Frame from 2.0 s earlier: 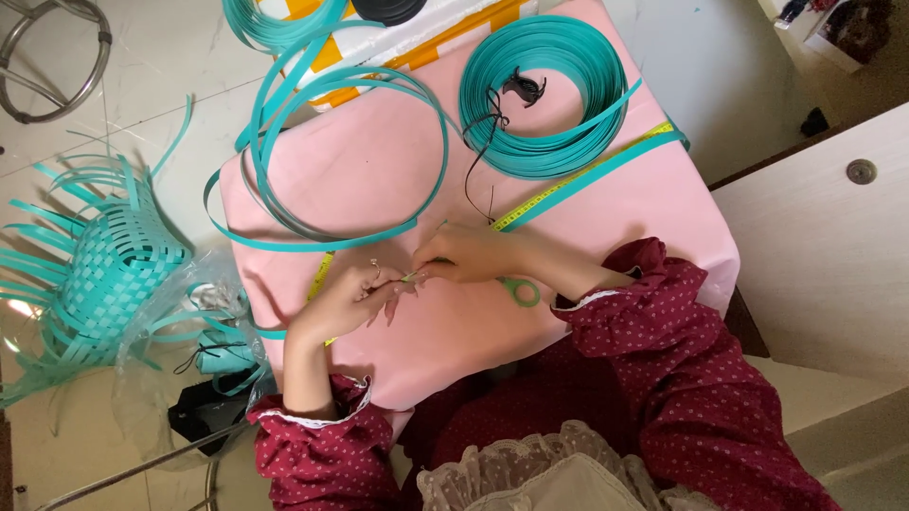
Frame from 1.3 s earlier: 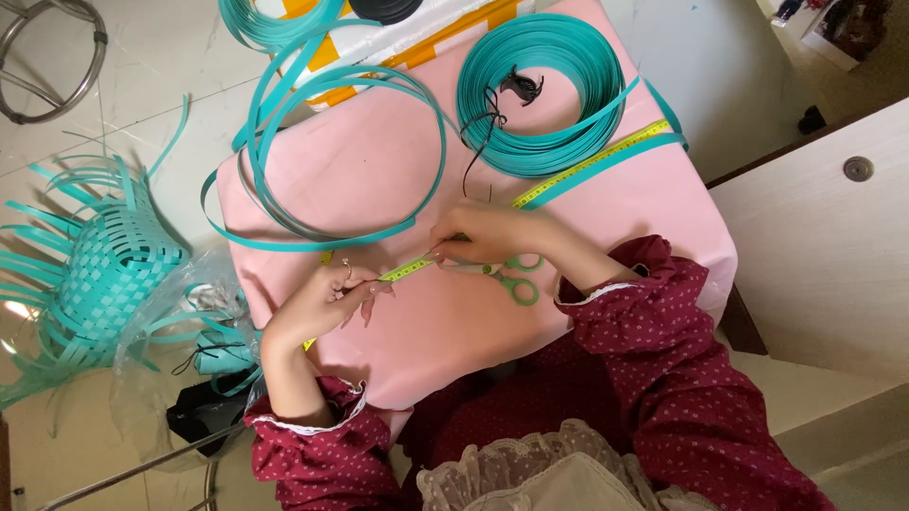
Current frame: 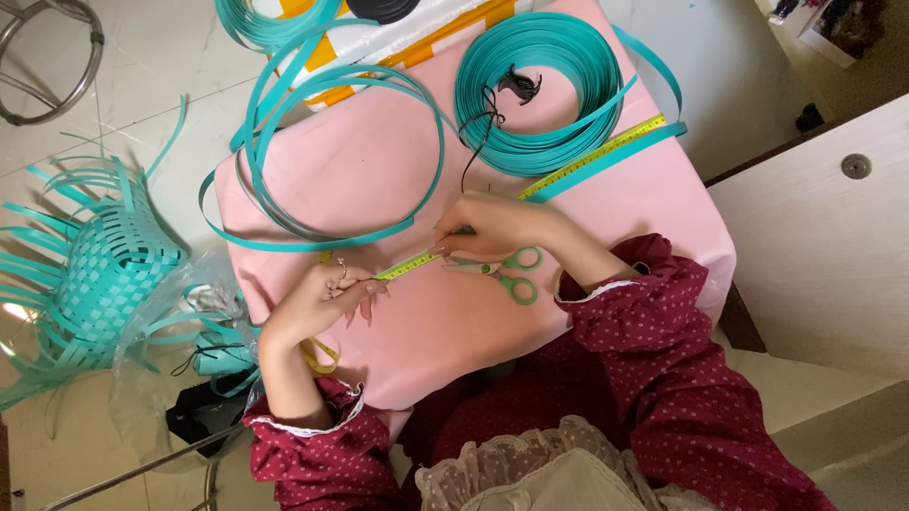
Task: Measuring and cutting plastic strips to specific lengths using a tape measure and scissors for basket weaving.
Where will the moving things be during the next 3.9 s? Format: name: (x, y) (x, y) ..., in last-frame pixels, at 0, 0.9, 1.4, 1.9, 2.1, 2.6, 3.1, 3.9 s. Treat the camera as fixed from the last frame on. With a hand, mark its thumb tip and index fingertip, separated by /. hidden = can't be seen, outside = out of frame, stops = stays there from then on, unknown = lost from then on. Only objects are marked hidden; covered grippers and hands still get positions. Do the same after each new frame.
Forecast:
yellow tape measure: (405, 267) (412, 273) (404, 271) (405, 260) (408, 255) (415, 244) (419, 252) (393, 274)
long teal plastic strip: (560, 187) (544, 199) (548, 196) (556, 185) (559, 183) (566, 170) (566, 169) (527, 198)
left hand: (374, 286)/(388, 292) (414, 280)/(419, 271) (384, 287)/(390, 295) (379, 282)/(384, 289) (377, 283)/(383, 288) (373, 280)/(380, 285) (376, 283)/(383, 288) (385, 287)/(390, 293)
right hand: (439, 248)/(436, 259) (415, 267)/(428, 276) (425, 258)/(434, 269) (430, 232)/(440, 243) (437, 229)/(448, 235) (443, 212)/(450, 211) (423, 215)/(425, 196) (404, 269)/(410, 275)

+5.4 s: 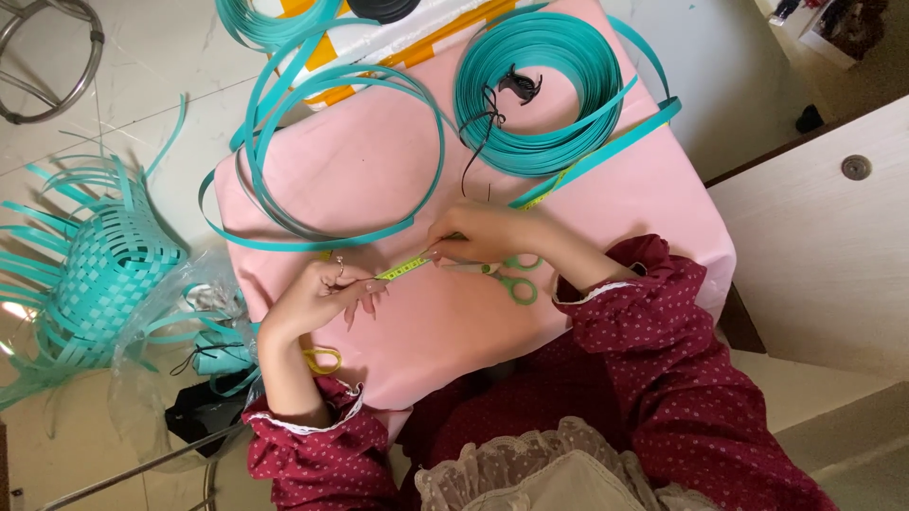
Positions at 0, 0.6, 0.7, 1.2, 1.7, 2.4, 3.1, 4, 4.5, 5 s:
yellow tape measure: (405, 267) (405, 268) (405, 268) (403, 271) (408, 274) (411, 269) (413, 268) (424, 268) stops
long teal plastic strip: (537, 193) (538, 192) (538, 191) (560, 183) (548, 193) (552, 191) (552, 192) (546, 192) (551, 184) (550, 184)
left hand: (374, 286)/(383, 294) (374, 287)/(383, 294) (374, 287)/(383, 293) (378, 293)/(388, 276) (403, 277)/(410, 287) (386, 287)/(394, 292) (384, 282)/(393, 291) (418, 283)/(420, 278) (405, 283)/(403, 286) (403, 283)/(402, 286)
right hand: (429, 253)/(432, 266) (434, 255)/(435, 265) (434, 255)/(436, 266) (429, 252)/(433, 269) (416, 268)/(423, 280) (437, 255)/(439, 267) (438, 255)/(437, 266) (434, 260)/(438, 273) (446, 247)/(445, 261) (446, 253)/(441, 259)

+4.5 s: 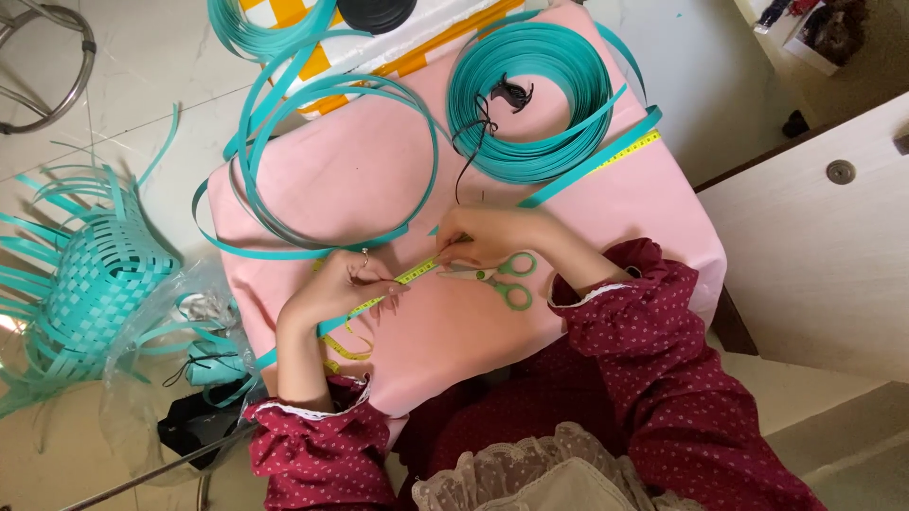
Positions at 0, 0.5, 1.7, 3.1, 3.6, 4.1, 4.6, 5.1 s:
left hand: (401, 292)/(399, 295) (400, 293)/(399, 296) (409, 286)/(407, 293) (387, 283)/(391, 291) (385, 283)/(390, 291) (386, 285)/(391, 293) stops
right hand: (443, 256)/(441, 270) (442, 262)/(437, 268) (429, 272)/(425, 283) (430, 239)/(428, 234) (444, 244)/(452, 240) (427, 251)/(430, 258) (433, 247)/(435, 262) (432, 250)/(446, 264)

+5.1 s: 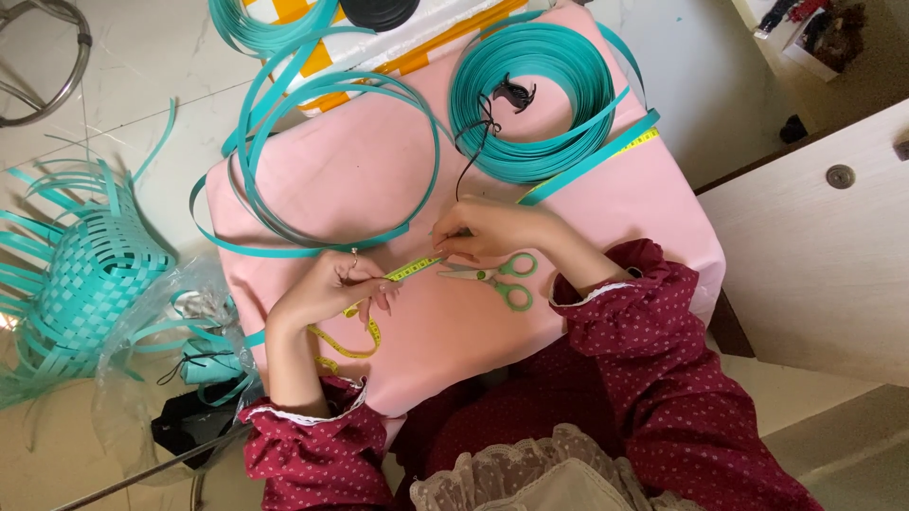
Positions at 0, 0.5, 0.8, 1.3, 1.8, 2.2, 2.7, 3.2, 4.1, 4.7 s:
long teal plastic strip: (547, 189) (558, 178) (570, 169) (570, 169) (565, 173) (556, 178) (543, 193) (553, 180) (545, 186) (552, 188)
left hand: (388, 289)/(393, 295) (378, 286)/(382, 292) (376, 285)/(381, 293) (376, 286)/(379, 292) (377, 290)/(384, 282) (396, 260)/(397, 230) (429, 279)/(427, 294) (398, 282)/(401, 290) (389, 282)/(391, 291) (390, 284)/(393, 294)
right hand: (433, 249)/(448, 262) (453, 238)/(450, 250) (464, 231)/(457, 241) (466, 233)/(461, 240) (460, 232)/(457, 241) (445, 240)/(449, 250) (432, 267)/(433, 276) (439, 237)/(440, 237) (425, 239)/(437, 250) (442, 248)/(443, 255)

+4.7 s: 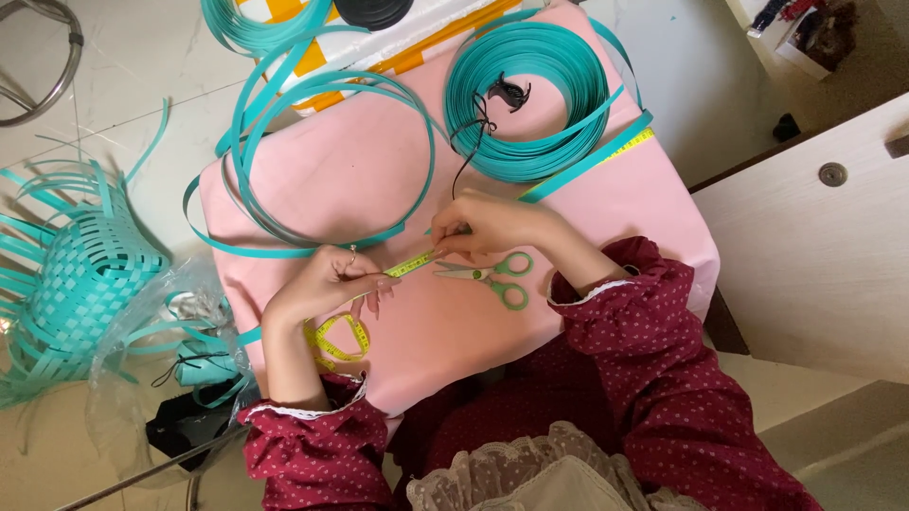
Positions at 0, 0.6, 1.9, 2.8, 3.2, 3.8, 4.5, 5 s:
yellow tape measure: (409, 264) (410, 263) (417, 274) (411, 265) (416, 261) (414, 257) (427, 247) (404, 263)
long teal plastic strip: (547, 187) (545, 186) (530, 200) (552, 183) (554, 181) (565, 176) (575, 161) (540, 185)
left hand: (385, 285)/(389, 295) (385, 285)/(389, 296) (411, 281)/(420, 279) (384, 286)/(392, 290) (382, 287)/(390, 289) stops
right hand: (438, 248)/(438, 256) (438, 243)/(437, 256) (417, 265)/(431, 273) (441, 247)/(446, 257) (439, 240)/(450, 247) (453, 231)/(461, 224) (462, 207)/(474, 200) (423, 244)/(439, 250)

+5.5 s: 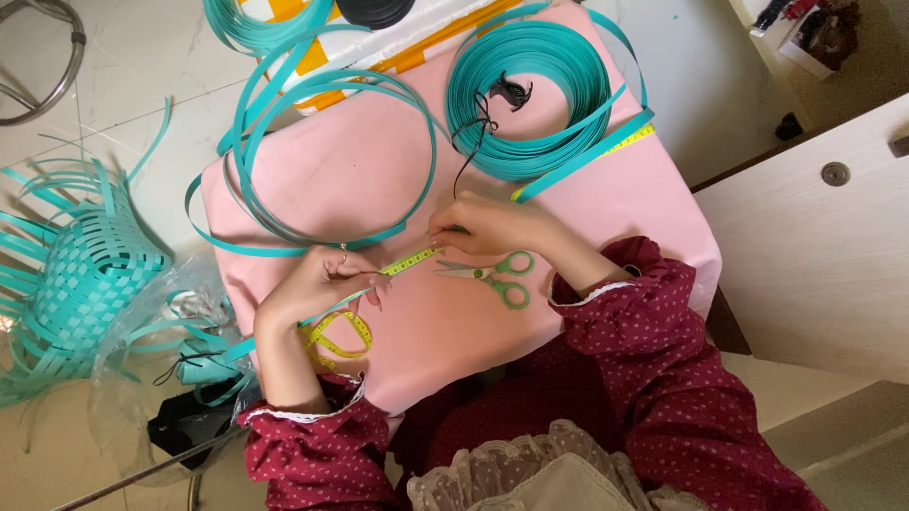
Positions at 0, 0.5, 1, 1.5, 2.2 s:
left hand: (381, 285)/(389, 287) (380, 285)/(388, 287) (364, 284)/(375, 287) stops

